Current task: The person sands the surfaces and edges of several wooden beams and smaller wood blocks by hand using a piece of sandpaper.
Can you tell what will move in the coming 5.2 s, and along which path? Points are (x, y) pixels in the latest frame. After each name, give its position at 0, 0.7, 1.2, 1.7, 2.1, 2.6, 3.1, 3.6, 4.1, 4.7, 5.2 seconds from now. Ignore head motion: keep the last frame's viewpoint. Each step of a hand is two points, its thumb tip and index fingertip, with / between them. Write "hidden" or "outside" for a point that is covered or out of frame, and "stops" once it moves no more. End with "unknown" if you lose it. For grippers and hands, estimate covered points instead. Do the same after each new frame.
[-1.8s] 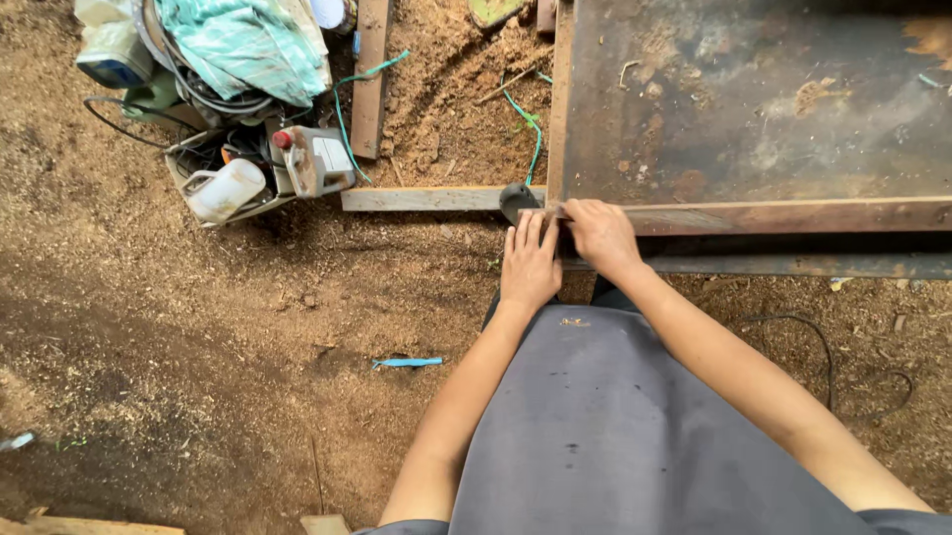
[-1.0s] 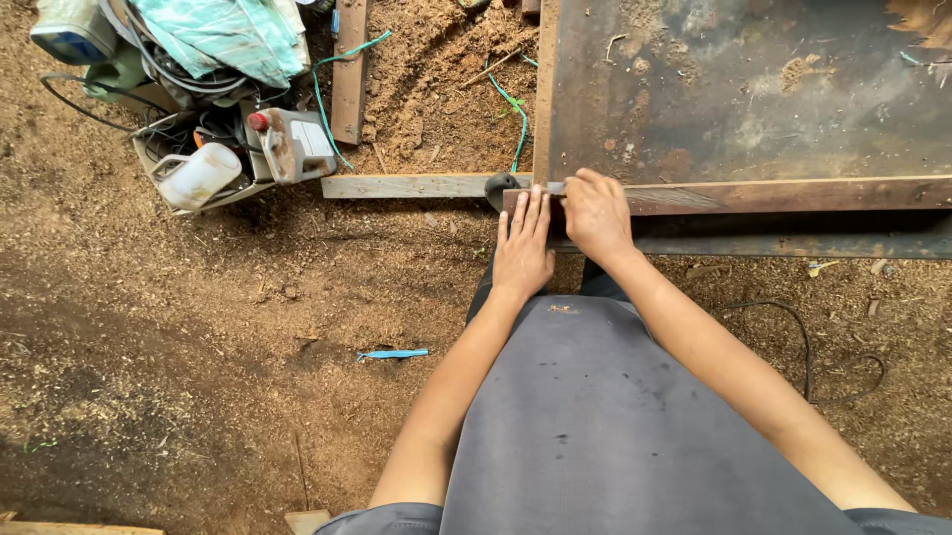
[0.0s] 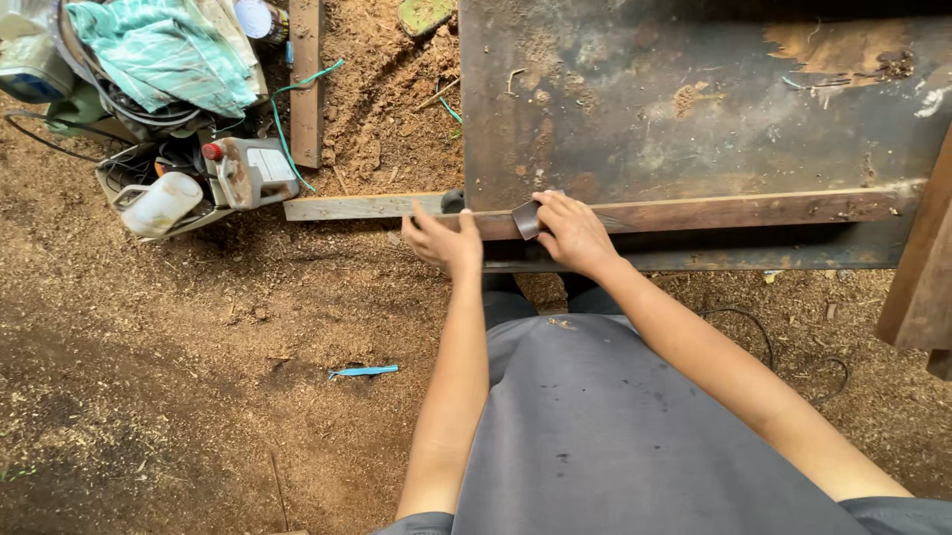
long narrow reddish-brown wooden beam: (654, 215) (671, 213) (670, 206) (669, 204) (675, 208) (662, 207) (661, 210) (672, 207) (674, 195) (652, 204) (647, 202)
small folded piece of sandpaper: (533, 218) (577, 222) (604, 211) (606, 207) (594, 208) (606, 205) (637, 211) (665, 201) (669, 200) (697, 203) (717, 193)
left hand: (469, 213)/(420, 200) (536, 219)/(538, 198) (543, 216)/(539, 192) (591, 242)/(604, 212) (581, 236)/(587, 211) (586, 247)/(586, 193) (587, 253)/(581, 199) (610, 253)/(609, 197) (648, 226)/(646, 167) (664, 224)/(683, 173) (657, 215)/(669, 179)
right hand: (541, 236)/(543, 219) (581, 236)/(585, 226) (602, 231)/(596, 178) (614, 233)/(606, 183) (599, 234)/(590, 188) (612, 227)/(612, 179) (638, 235)/(644, 186) (663, 227)/(678, 173) (680, 223)/(682, 173) (707, 224)/(712, 175) (720, 221)/(725, 168)

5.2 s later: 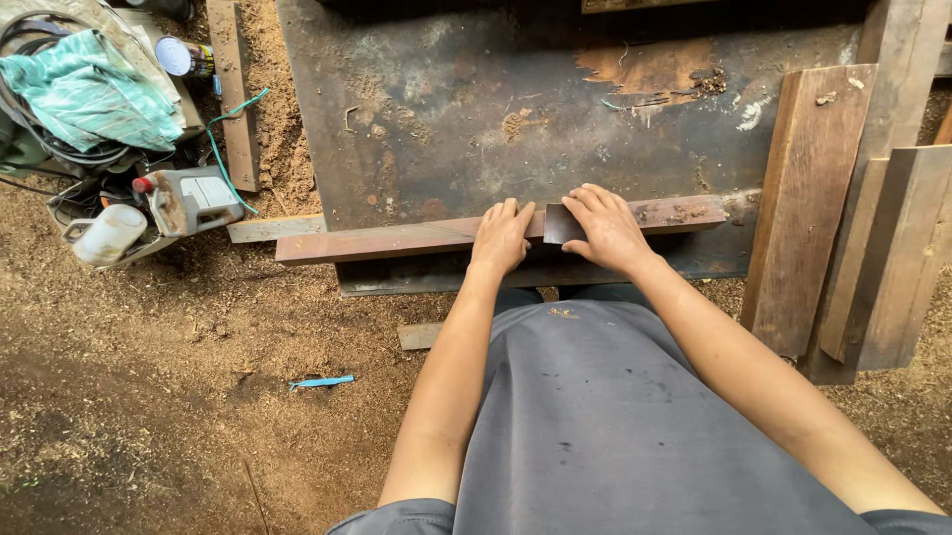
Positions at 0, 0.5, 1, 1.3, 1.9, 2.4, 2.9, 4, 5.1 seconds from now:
long narrow reddish-brown wooden beam: (504, 232) (500, 225) (497, 214) (498, 216) (494, 220) (490, 224) (478, 228) (482, 235) (464, 250)
small folded piece of sandpaper: (562, 223) (561, 207) (562, 207) (548, 204) (573, 206) (591, 210) (584, 225) (582, 219) (587, 245)
left hand: (524, 241)/(531, 207) (528, 230)/(530, 198) (532, 224)/(530, 193) (528, 224)/(529, 195) (531, 233)/(528, 202) (524, 237)/(523, 207) (512, 242)/(515, 212) (551, 241)/(558, 206) (544, 264)/(542, 227)
right hand: (569, 249)/(567, 199) (568, 227)/(563, 180) (558, 225)/(558, 184) (532, 223)/(549, 185) (554, 225)/(576, 181) (569, 229)/(590, 184) (566, 245)/(583, 196) (565, 239)/(576, 189) (582, 264)/(584, 222)

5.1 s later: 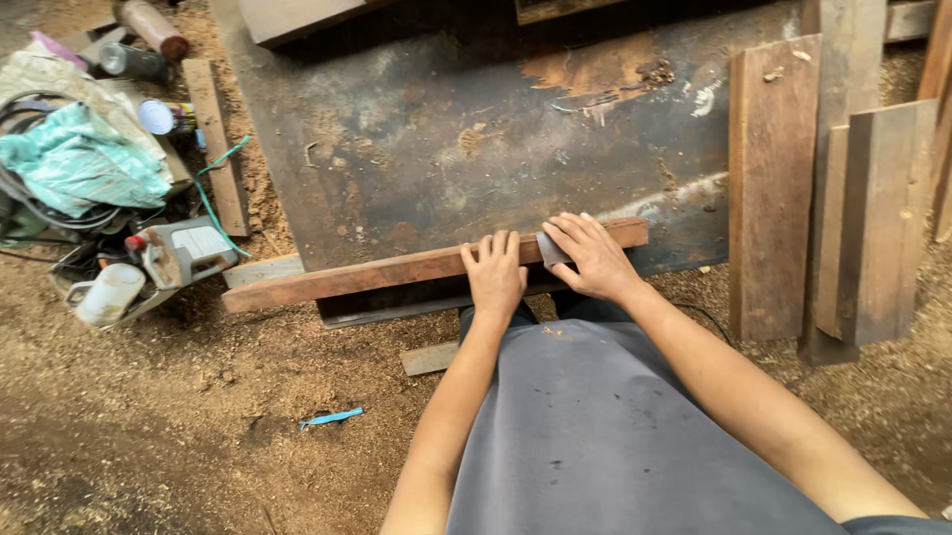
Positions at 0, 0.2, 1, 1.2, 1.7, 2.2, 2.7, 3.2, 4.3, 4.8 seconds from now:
small folded piece of sandpaper: (553, 247) (550, 243) (545, 234) (547, 234) (551, 234) (560, 228) (554, 229) (589, 224) (566, 235) (549, 244)
right hand: (552, 266)/(547, 225) (557, 260)/(543, 235) (529, 261)/(536, 234) (531, 268)/(534, 234) (547, 264)/(536, 236) (535, 266)/(524, 231) (539, 254)/(532, 229) (568, 249)/(562, 227) (547, 253)/(540, 238) (544, 259)/(535, 241)

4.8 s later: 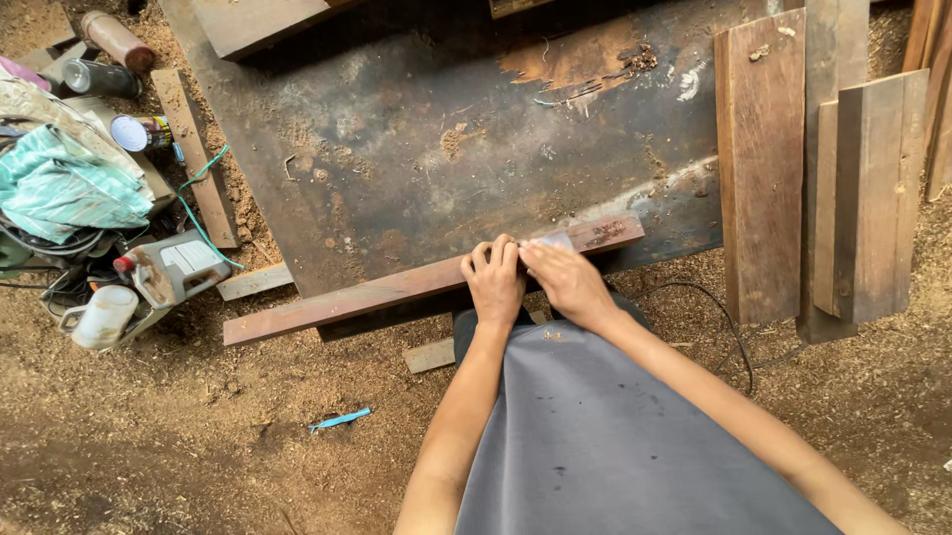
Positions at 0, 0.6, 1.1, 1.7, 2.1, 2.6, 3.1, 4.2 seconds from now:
long narrow reddish-brown wooden beam: (436, 279) (441, 280) (439, 282) (431, 273) (416, 285) (428, 280) stops
small folded piece of sandpaper: (549, 247) (631, 221) (582, 233) (568, 216) (580, 221) (587, 223) (574, 220) (576, 230)
left hand: (521, 276)/(515, 251) (528, 276)/(518, 247) (524, 277)/(518, 247) (535, 267)/(515, 233) (550, 267)/(527, 230) (534, 267)/(536, 236) (533, 259)/(532, 238) (542, 277)/(543, 244)
right hand: (546, 263)/(535, 245) (600, 231)/(596, 208) (558, 244)/(550, 230) (540, 247)/(536, 231) (555, 246)/(551, 225) (554, 243)/(553, 226) (539, 248)/(537, 226) (566, 244)/(561, 228)

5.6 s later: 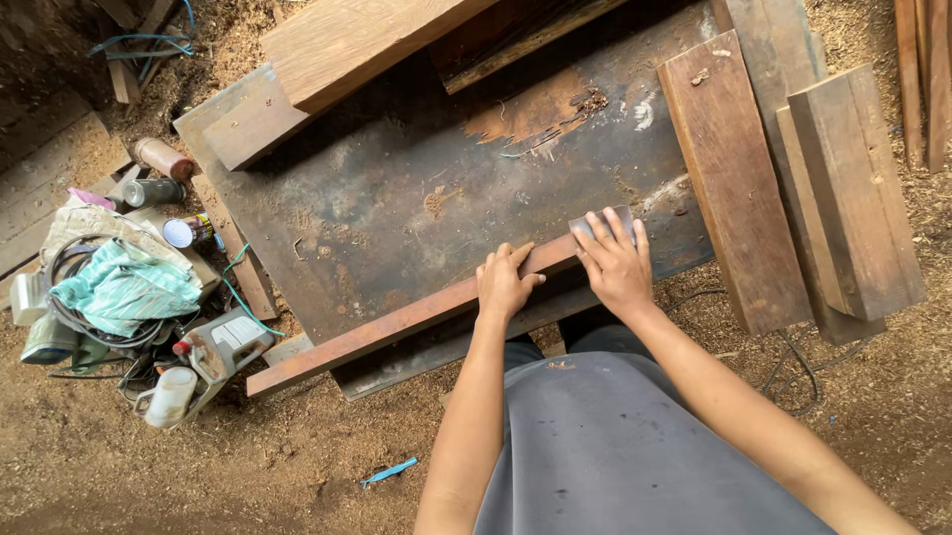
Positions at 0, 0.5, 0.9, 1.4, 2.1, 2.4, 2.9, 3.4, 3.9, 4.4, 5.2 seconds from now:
long narrow reddish-brown wooden beam: (442, 305) (429, 307) (424, 306) (419, 299) (426, 293) (432, 285) (426, 274) (444, 289) (451, 306) (459, 307) (446, 310)
small folded piece of sandpaper: (602, 227) (570, 238) (568, 238) (569, 226) (566, 226) (573, 222) (598, 192) (572, 226) (573, 246) (572, 249) (531, 269)
left hand: (542, 280)/(530, 244) (548, 269)/(533, 235) (553, 279)/(536, 246) (533, 277)/(530, 239) (537, 267)/(531, 233) (544, 252)/(537, 218) (545, 241)/(522, 208) (533, 271)/(531, 237) (540, 292)/(540, 258) (545, 293)/(526, 259) (520, 292)/(503, 266)
right hand: (578, 253)/(575, 231) (559, 270)/(551, 243) (551, 266)/(545, 240) (558, 259)/(548, 236) (554, 253)/(545, 230) (559, 254)/(552, 229) (573, 213)/(571, 189) (558, 261)/(547, 237) (565, 281)/(552, 257) (571, 280)/(555, 259) (535, 290)/(515, 249)

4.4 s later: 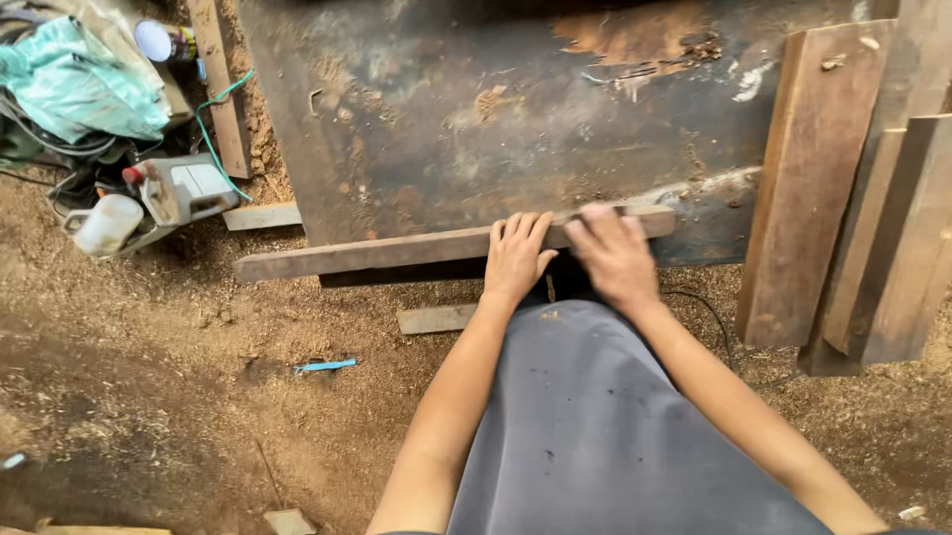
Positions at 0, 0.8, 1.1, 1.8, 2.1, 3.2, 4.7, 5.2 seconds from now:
long narrow reddish-brown wooden beam: (457, 245) (441, 245) (437, 248) (457, 242) (463, 237) (460, 247) (489, 232) (477, 215)
small folded piece of sandpaper: (595, 221) (551, 228) (588, 236) (537, 230) (508, 230) (465, 246) (440, 236) (435, 214)
left hand: (551, 258)/(545, 216) (527, 249)/(519, 217) (521, 249)/(517, 216) (514, 247)/(499, 213) (498, 261)/(478, 221) (419, 276)/(402, 234) (438, 255)/(421, 217) (411, 237)/(397, 205)
right hand: (583, 253)/(574, 226) (546, 251)/(542, 202) (579, 258)/(583, 208) (534, 254)/(531, 210) (513, 254)/(510, 211) (464, 266)/(457, 226) (440, 258)/(435, 213) (433, 234)/(432, 188)

